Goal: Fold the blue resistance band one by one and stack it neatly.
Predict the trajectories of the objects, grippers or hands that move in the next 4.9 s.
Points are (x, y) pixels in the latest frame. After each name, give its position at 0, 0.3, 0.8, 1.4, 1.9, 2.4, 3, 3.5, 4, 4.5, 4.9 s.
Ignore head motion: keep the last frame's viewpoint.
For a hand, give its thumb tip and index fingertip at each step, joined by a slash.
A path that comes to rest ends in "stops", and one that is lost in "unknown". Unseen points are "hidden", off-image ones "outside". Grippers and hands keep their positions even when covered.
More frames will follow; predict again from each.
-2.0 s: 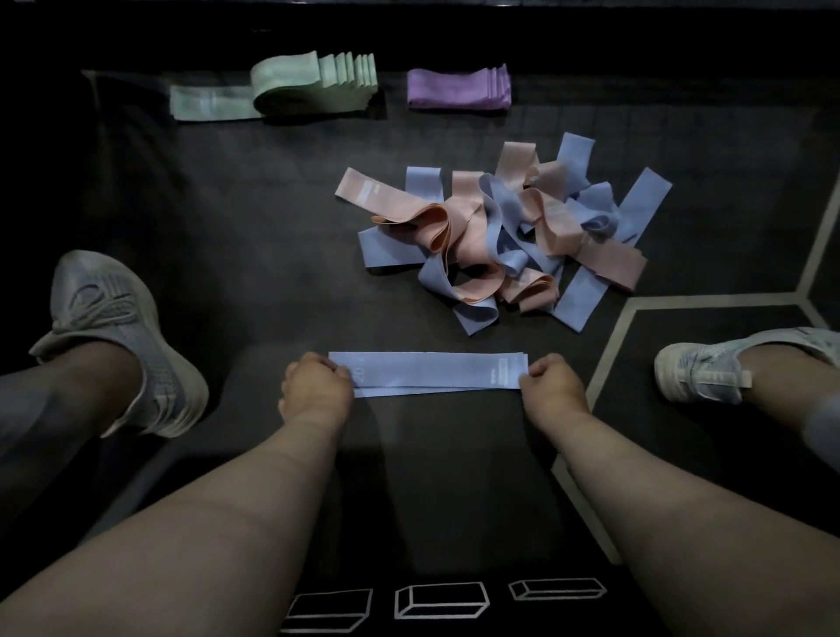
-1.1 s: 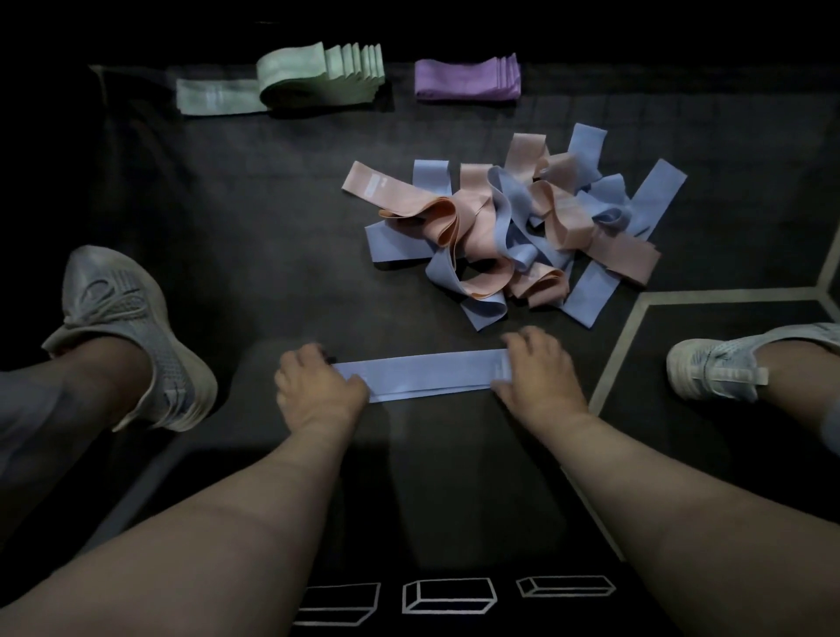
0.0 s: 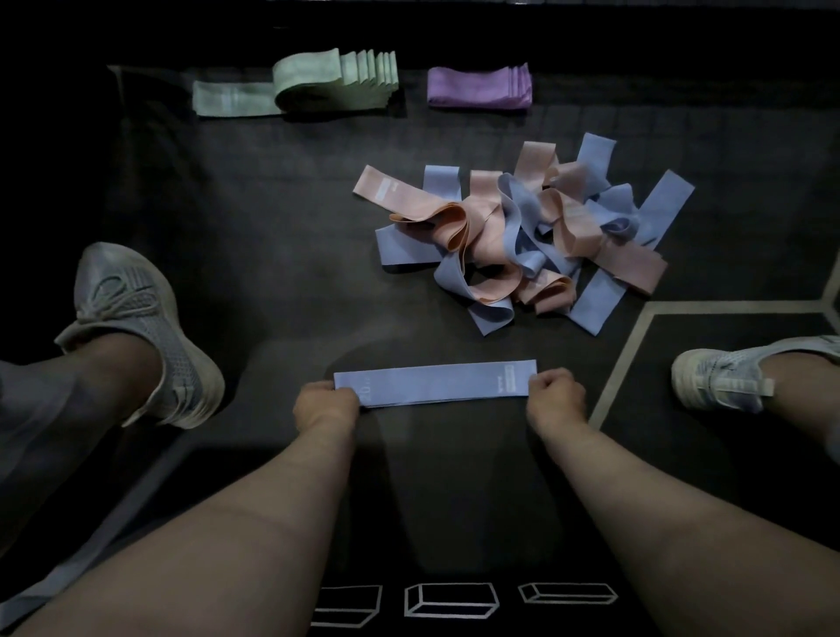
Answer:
blue resistance band: (436, 382) (442, 360) (447, 365) (447, 365) (447, 365) (447, 365) (447, 365) (447, 365) (447, 365) hidden hidden
blue resistance band: (648, 229) (648, 229) (648, 229) (699, 168) (726, 50) (608, 180) (695, 48) (555, 100) (451, 352) (447, 365) (445, 361)
left hand: (346, 399)/(346, 391) (345, 359)/(340, 363) (347, 361)/(318, 356) (465, 213)/(455, 193) unknown
right hand: (536, 373)/(535, 380) (551, 357)/(548, 362) (576, 349)/(584, 322) outside unknown

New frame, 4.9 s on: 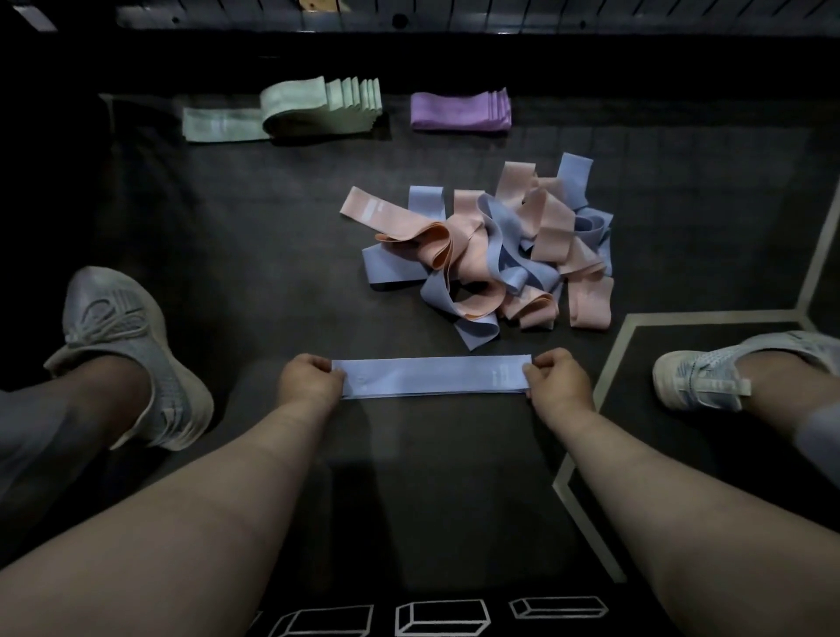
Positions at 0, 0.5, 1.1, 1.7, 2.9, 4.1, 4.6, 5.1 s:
blue resistance band: (446, 303) (446, 303) (446, 303) (455, 299) (314, 483) (617, 404) hidden (515, 214)
left hand: (339, 369)/(332, 367) (366, 387)/(368, 360) (338, 378)/(322, 369) (343, 339)/(322, 319) unknown
right hand: (526, 364)/(533, 363) (499, 389)/(493, 344) (522, 369)/(533, 369) (479, 315)/(486, 307) unknown

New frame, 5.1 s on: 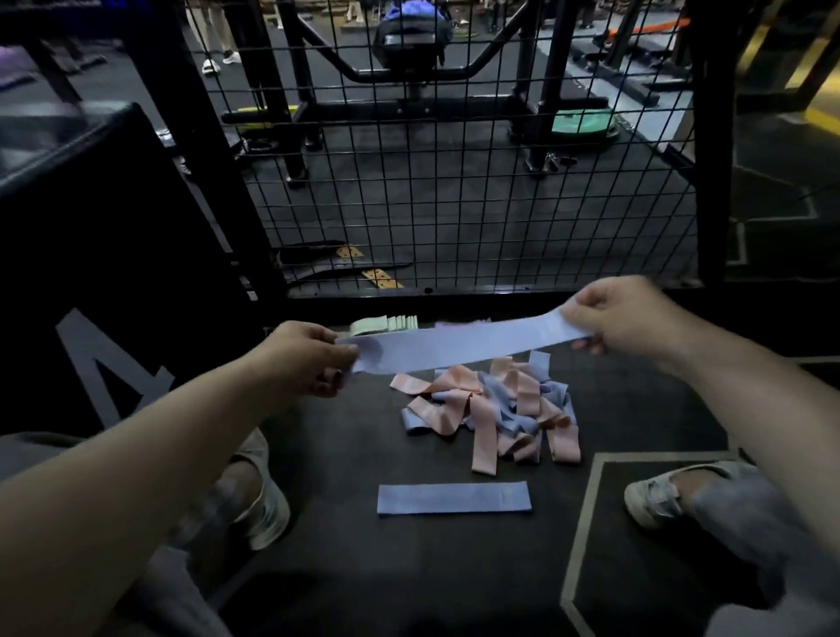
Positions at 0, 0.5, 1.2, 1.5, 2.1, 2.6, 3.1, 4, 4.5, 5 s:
blue resistance band: (462, 344) (452, 463) (455, 493) stops
blue resistance band: (498, 397) (498, 397) (498, 397) (498, 397) (498, 397) (498, 397) (498, 397) (515, 349) (469, 272) (476, 315)
left hand: (355, 355)/(349, 361) (369, 450)/(369, 451) (386, 484)/(383, 484) (387, 485)/(384, 482) (395, 502)/(402, 477) (389, 488)/(366, 482) (390, 470)/(375, 472) (476, 369)/(482, 363) (471, 273)/(462, 221) (461, 277)/(449, 268)
right hand: (565, 309)/(566, 317) (529, 463)/(529, 461) (525, 485)/(529, 485) (524, 484)/(530, 486) (508, 510)/(496, 470) (507, 485)/(531, 468) (540, 438)/(553, 433) (537, 314)/(536, 317) (501, 234)/(504, 213) (486, 310)/(489, 235)

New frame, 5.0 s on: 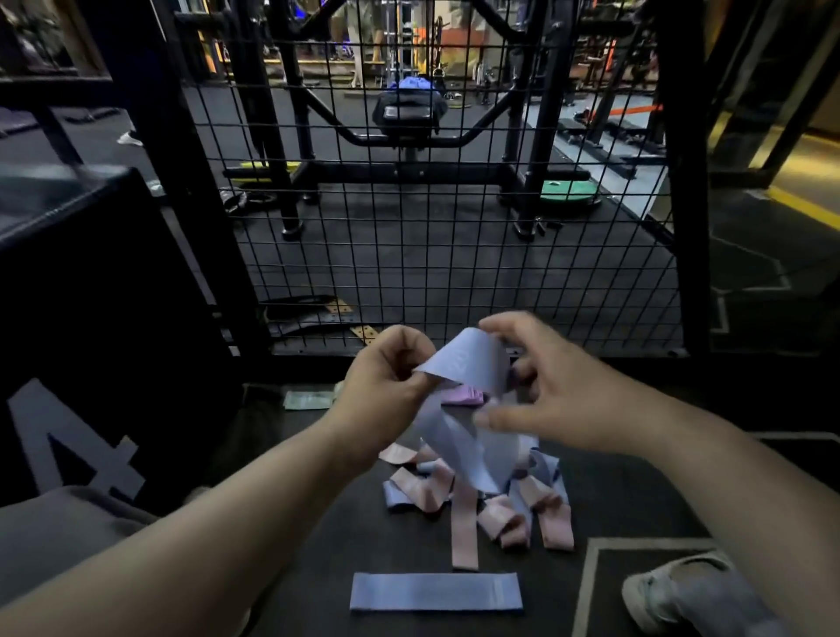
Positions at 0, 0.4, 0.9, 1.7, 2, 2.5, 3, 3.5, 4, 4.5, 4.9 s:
blue resistance band: (462, 414) (435, 425) (475, 403) (528, 380) (486, 438) (447, 498) (459, 481) (453, 444) (439, 490) (439, 585) (436, 596)
left hand: (447, 372)/(435, 364) (439, 377)/(446, 345) (467, 392)/(474, 401) (416, 433)/(409, 432) (403, 394)/(393, 402) (465, 465)/(454, 456) (452, 469)/(457, 448) (398, 514)/(393, 505) (356, 496)/(345, 503) (350, 567)/(351, 554) (349, 586)/(356, 567)
right hand: (472, 417)/(476, 332) (472, 355)/(464, 345) (521, 308)/(514, 317) (631, 308)/(631, 312) (572, 396)/(566, 384) (466, 444)/(460, 441) (455, 417)/(462, 430) (533, 359)/(524, 373) (528, 477)/(529, 482) (519, 567)/(525, 573) (516, 581)/(522, 585)

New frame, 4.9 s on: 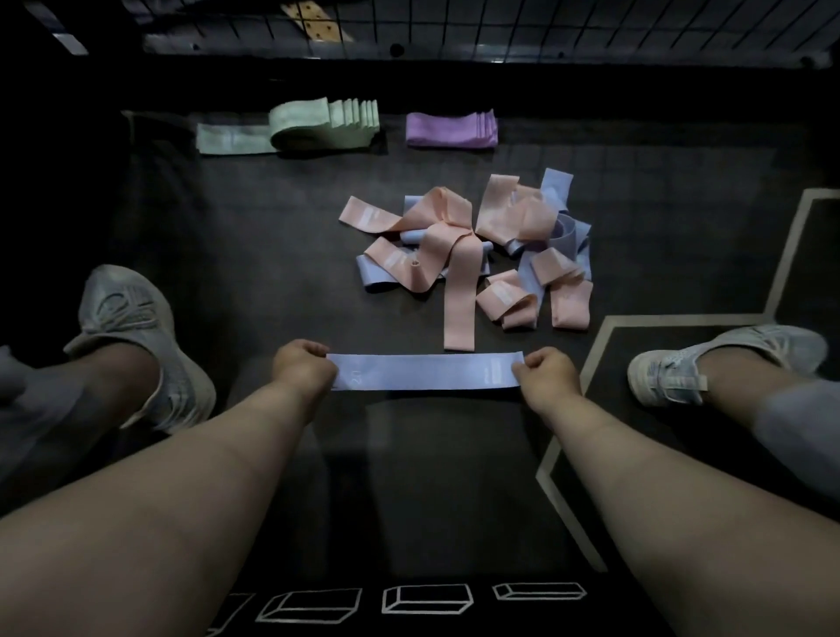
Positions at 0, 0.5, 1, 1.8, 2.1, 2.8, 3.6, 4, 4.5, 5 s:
left hand: (325, 371)/(330, 355) (331, 369)/(332, 354) (361, 389)/(367, 351) (338, 370)/(316, 366) (345, 358)/(333, 354) (334, 361)/(326, 357) (372, 389)/(371, 340) (355, 375)/(368, 346) (345, 365)/(310, 344) (338, 357)/(314, 356)
right hand: (518, 362)/(524, 365) (514, 359)/(524, 360) (499, 391)/(494, 338) (516, 368)/(533, 359) (522, 374)/(535, 369) (523, 359)/(526, 349) (491, 390)/(476, 339) (492, 387)/(476, 346) (497, 371)/(526, 346) (504, 356)/(534, 339)

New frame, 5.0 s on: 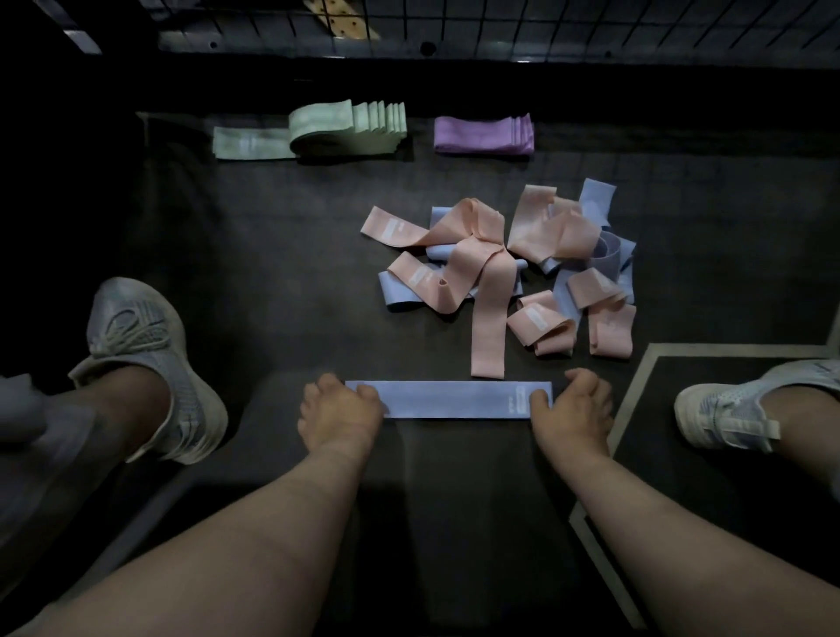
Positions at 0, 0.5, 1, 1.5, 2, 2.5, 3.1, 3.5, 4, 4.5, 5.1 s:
blue resistance band: (398, 289) (407, 289) (437, 228) outside hidden hidden hidden hidden hidden outside (681, 600)
left hand: (358, 386)/(333, 382) (400, 275)/(395, 287) (412, 178)/(416, 176) unknown
right hand: (539, 390)/(572, 372) (440, 323)/(438, 298) (565, 240)/(570, 221) (511, 100)/(552, 73) unknown

